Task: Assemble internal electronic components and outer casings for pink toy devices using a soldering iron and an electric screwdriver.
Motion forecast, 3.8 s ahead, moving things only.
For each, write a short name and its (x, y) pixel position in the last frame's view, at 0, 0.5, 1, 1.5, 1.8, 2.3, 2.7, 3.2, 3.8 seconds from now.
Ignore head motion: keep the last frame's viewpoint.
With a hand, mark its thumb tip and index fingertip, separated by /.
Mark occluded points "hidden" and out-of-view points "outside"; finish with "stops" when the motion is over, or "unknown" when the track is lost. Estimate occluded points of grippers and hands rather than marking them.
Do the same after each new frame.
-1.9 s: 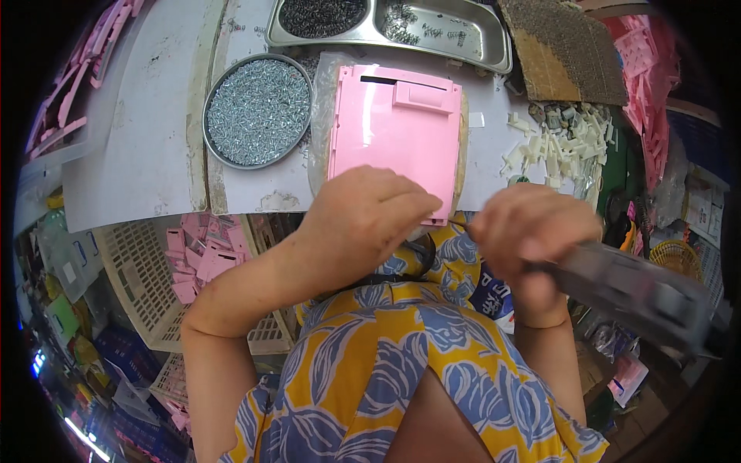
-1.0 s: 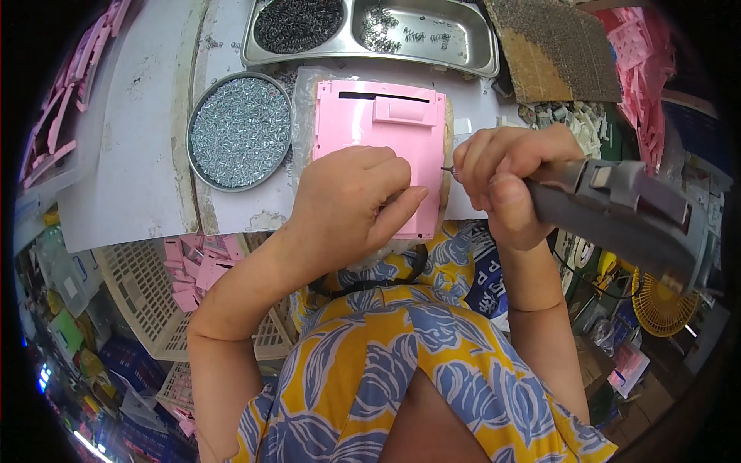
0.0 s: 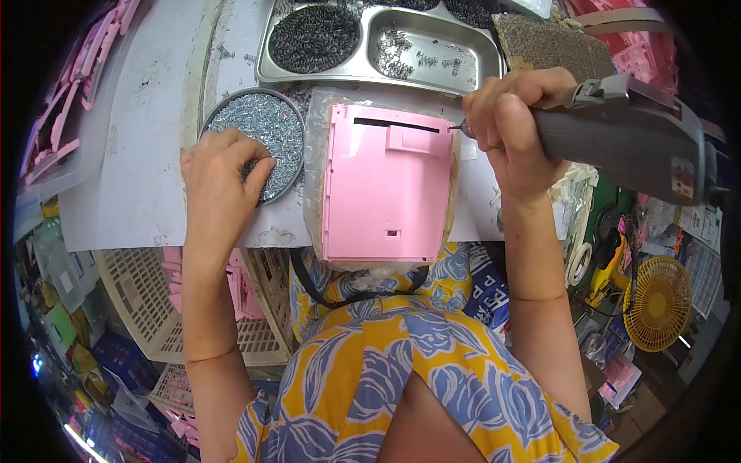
grey electric screwdriver: (593, 137) (613, 158) (529, 222) (495, 33) (472, 29) (456, 25) (406, 126) (429, 108) (346, 224)
left hand: (264, 154)/(254, 152) (313, 148)/(293, 154) (367, 199)/(367, 189) (269, 151)/(263, 145) (268, 138)/(261, 145) (295, 155)/(286, 160) (336, 165)/(328, 160) (283, 154)/(269, 163) (331, 190)/(323, 184)
right hand: (500, 95)/(514, 94) (645, 174)/(617, 84) (533, 292)/(473, 133) (420, 29)/outside (390, 37)/(364, 13) (328, 52)/(336, 37) (403, 91)/(312, 22) (298, 148)/(311, 104) (296, 228)/(273, 147)

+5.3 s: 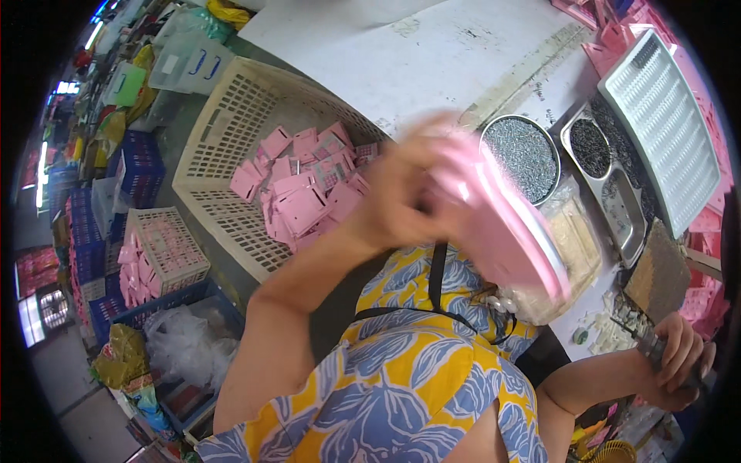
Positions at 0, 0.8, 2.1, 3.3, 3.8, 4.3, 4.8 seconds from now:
grey electric screwdriver: (677, 361) (688, 317) hidden hidden hidden (677, 215) (677, 215)
open pink casing with circuit board: hidden hidden (542, 252) (557, 252) (559, 255) stops
left hand: (460, 206)/(447, 158) outside (509, 292)/(522, 290) (522, 296)/(532, 291) (471, 304)/(482, 297) (506, 288)/(515, 281) (512, 291)/(519, 283)
right hand: (690, 389)/(700, 370) (673, 314)/(694, 282) (582, 266)/(583, 283) (535, 320)/(552, 300) (512, 288)/(525, 282) (639, 135)/(641, 133) (638, 63)/(640, 64)

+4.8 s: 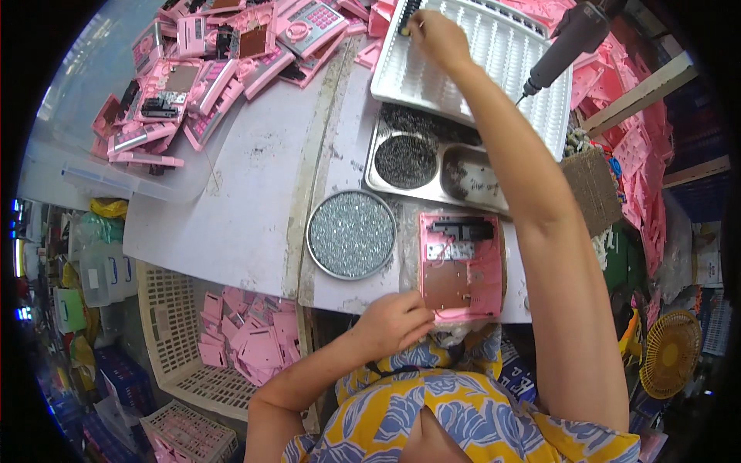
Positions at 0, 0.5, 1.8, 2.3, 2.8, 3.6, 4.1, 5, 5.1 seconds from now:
small round speaker: (406, 30) (480, 299) stops
white plastic latch: hidden hidden hidden (551, 258) (544, 202) (516, 193) (525, 197) (488, 318) (489, 320)
small metal spring: hidden hidden hidden hidden hidden (497, 189) (502, 204) hidden hidden
left hand: (430, 329)/(430, 319) (424, 325)/(426, 317) (466, 189)/(465, 181) (485, 178)/(482, 169) (504, 177)/(507, 167) (499, 184)/(484, 210) (499, 197)/(479, 227) (473, 327)/(477, 319) (475, 329)/(478, 319)
right hand: (410, 26)/(415, 24) (484, 303)/(487, 293) (536, 281)/(535, 272) (554, 269)/(551, 249) (527, 201)/(526, 192) (505, 190)/(514, 187) (504, 197)/(503, 208) (496, 321)/(504, 314) (498, 323)/(506, 316)

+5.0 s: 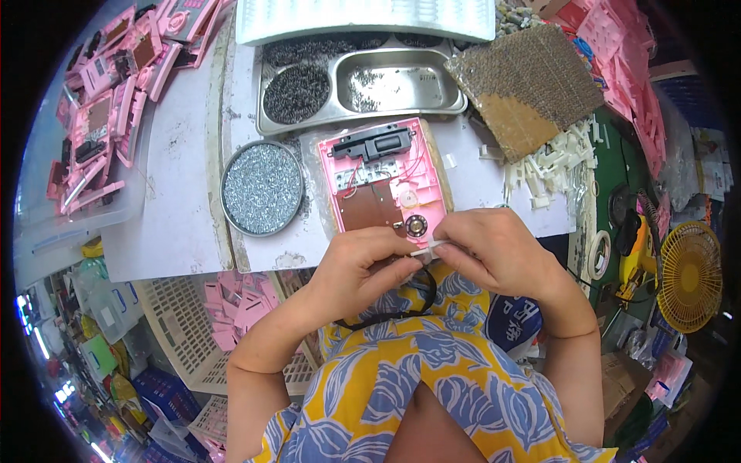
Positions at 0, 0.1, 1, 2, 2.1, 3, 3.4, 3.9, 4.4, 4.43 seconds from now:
white plastic latch: (428, 250) (431, 252) outside (562, 41) (558, 114) (568, 94) (483, 180) (457, 194) (424, 196) (424, 196)
small metal spring: hidden hidden hidden hidden hidden hidden (451, 183) (429, 200) (402, 200) (402, 200)
white ribbed plastic tray: (366, 17) (366, 17) outside outside stops
brown cardboard sheet: (527, 89) (527, 89) (527, 89) (527, 89) (527, 89) (522, 51) (527, 59) stops
left hand: (412, 264)/(416, 252) (414, 266)/(418, 253) outside (286, 59)/(273, 38) (357, 165)/(356, 141) (449, 18)/outside (408, 226)/(404, 214) (402, 243)/(403, 233) (396, 252)/(402, 239) (397, 252)/(402, 239)
right hand: (438, 252)/(450, 241) (441, 255)/(452, 243) outside (563, 42)/(552, 34) (573, 110)/(565, 97) (569, 97)/(562, 88) (488, 191)/(473, 167) (466, 204)/(462, 181) (444, 204)/(435, 183) (443, 205)/(435, 184)

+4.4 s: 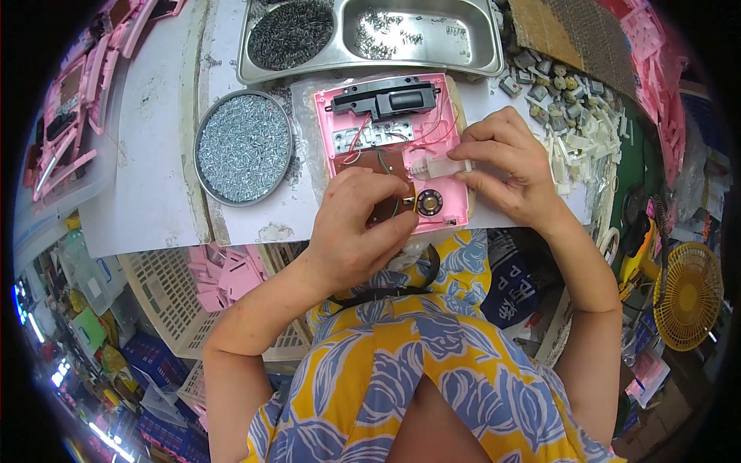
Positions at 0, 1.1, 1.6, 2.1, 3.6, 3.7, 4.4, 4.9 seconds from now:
small grey motor: hidden (507, 154) (544, 161) (590, 157) (480, 225) (475, 223) (468, 240) (463, 239)
left hand: (402, 229)/(412, 215) (485, 161)/(486, 139) (543, 157)/(522, 157) outside (450, 247)/(455, 206) (452, 248)/(455, 208) (442, 250)/(446, 240) (439, 244)/(440, 232)
right hand: (462, 179)/(456, 154) (507, 171)/(519, 141) (539, 178)/(560, 138) (590, 173)/(601, 140) (487, 248)/(471, 192) (481, 247)/(466, 194) (469, 257)/(484, 235) (469, 252)/(484, 237)

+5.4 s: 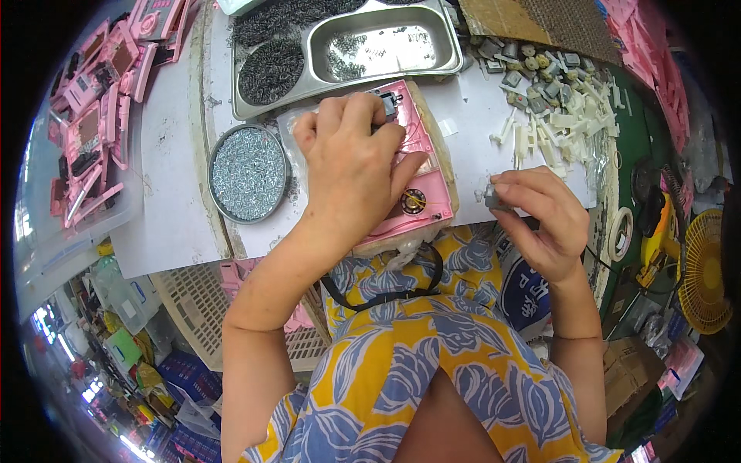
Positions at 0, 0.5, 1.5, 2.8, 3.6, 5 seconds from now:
small grey motor: (496, 197) (484, 153) (416, 132) (409, 132) stops
black-handled soldering iron: hidden hidden hidden hidden (603, 216) (503, 201)
left hand: (409, 156)/(396, 134) (387, 153)/(385, 145) (342, 149)/(335, 145) (381, 164)/(384, 158) (400, 147)/(392, 140) (406, 144)/(400, 138)
right hand: (496, 209)/(498, 186) (482, 170)/(481, 140) (425, 138)/(420, 114) (502, 181)/(507, 166) (607, 220)/(613, 206) (478, 202)/(497, 179)

